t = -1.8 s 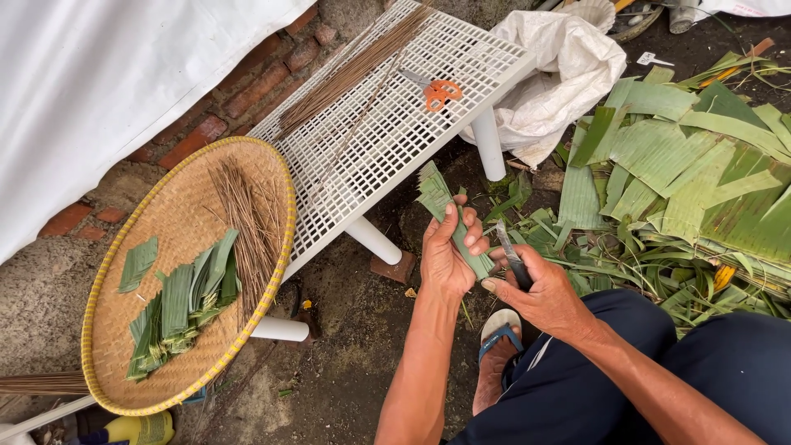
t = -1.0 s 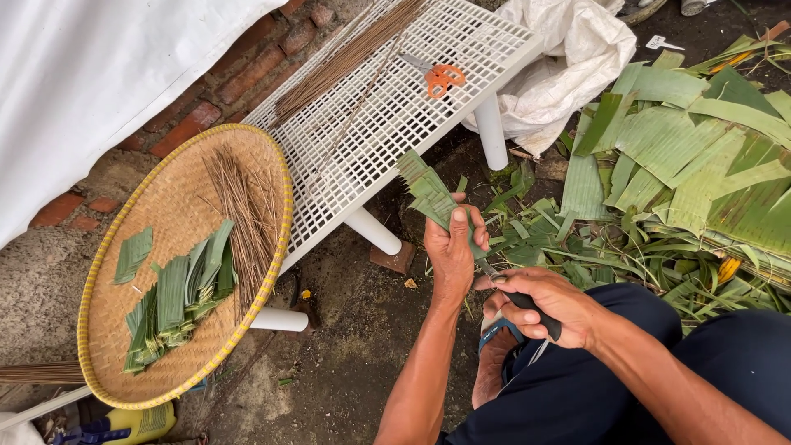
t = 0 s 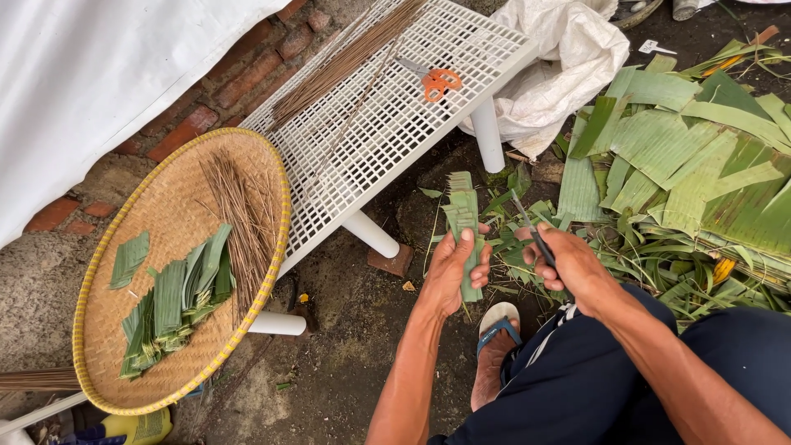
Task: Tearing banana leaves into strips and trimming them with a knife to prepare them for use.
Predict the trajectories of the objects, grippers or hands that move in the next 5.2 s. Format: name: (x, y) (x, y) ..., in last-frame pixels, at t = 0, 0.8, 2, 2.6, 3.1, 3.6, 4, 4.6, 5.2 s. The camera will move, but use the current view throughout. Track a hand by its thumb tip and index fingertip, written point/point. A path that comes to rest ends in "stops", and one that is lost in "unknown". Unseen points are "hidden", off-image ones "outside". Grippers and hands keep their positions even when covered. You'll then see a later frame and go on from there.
small stack of banana leaf strips: (465, 232) (520, 225) (431, 227) (446, 236) (415, 229) (432, 229) (459, 246) (473, 263) (467, 275)
black-handled knife: (538, 239) (540, 242) (516, 298) (500, 279) (506, 309) (512, 290) (517, 240) (519, 265) (508, 258)
left hand: (469, 229)/(487, 226) (523, 263)/(522, 264) (400, 221)/(437, 207) (413, 227)/(448, 215) (385, 230)/(418, 213) (412, 229)/(445, 216) (441, 233)/(476, 238) (464, 242)/(486, 259) (452, 239)/(486, 260)
right hand: (540, 224)/(522, 233) (510, 249)/(539, 217) (496, 266)/(488, 275) (483, 285)/(490, 266) (491, 288)/(477, 296) (506, 263)/(490, 275) (519, 242)/(502, 242) (517, 251)/(501, 236) (511, 260)/(491, 235)

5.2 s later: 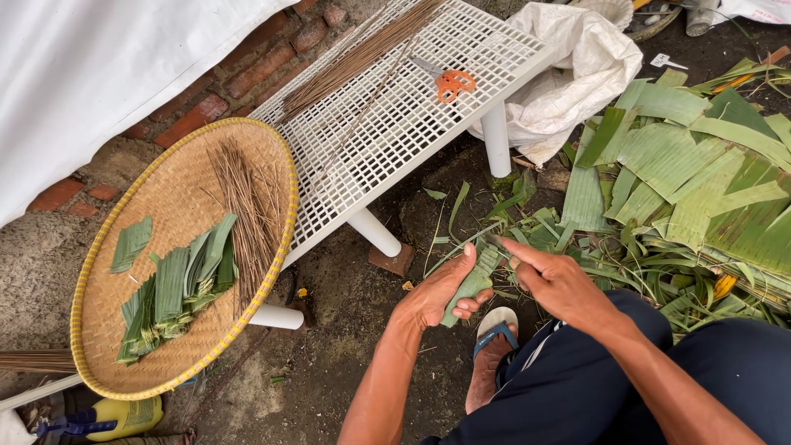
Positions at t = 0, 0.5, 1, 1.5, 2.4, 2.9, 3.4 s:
small stack of banana leaf strips: (476, 276) (477, 275) (474, 275) (472, 285) (482, 283) (428, 293) (407, 274)
black-handled knife: (518, 262) (516, 263) (514, 264) (513, 268) (515, 262) (710, 147) (609, 183)
left hand: (464, 238)/(495, 263) (486, 266)/(498, 265) (480, 267)/(491, 265) (481, 264)/(494, 265) (485, 259)/(497, 268) (434, 276)/(452, 289) (396, 254)/(425, 251)
right hand: (521, 264)/(503, 238) (526, 267)/(502, 242) (524, 266)/(500, 242) (524, 269)/(494, 242) (513, 272)/(513, 232) (704, 171)/(698, 158) (611, 187)/(613, 176)

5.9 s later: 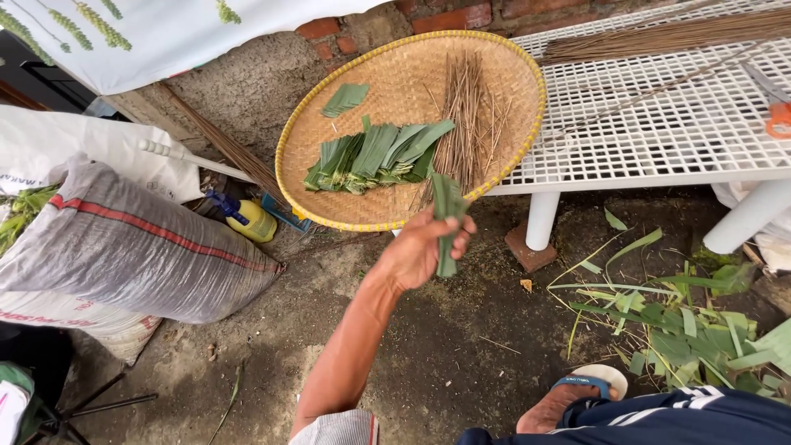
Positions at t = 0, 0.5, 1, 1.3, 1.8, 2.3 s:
small stack of banana leaf strips: (447, 222) (322, 110) (370, 141) hidden hidden hidden
black-handled knife: hidden hidden outside outside (752, 140) outside
left hand: (452, 225)/(464, 200) (333, 135)/(318, 119) (368, 140)/(355, 143) (405, 141)/(392, 131) unknown

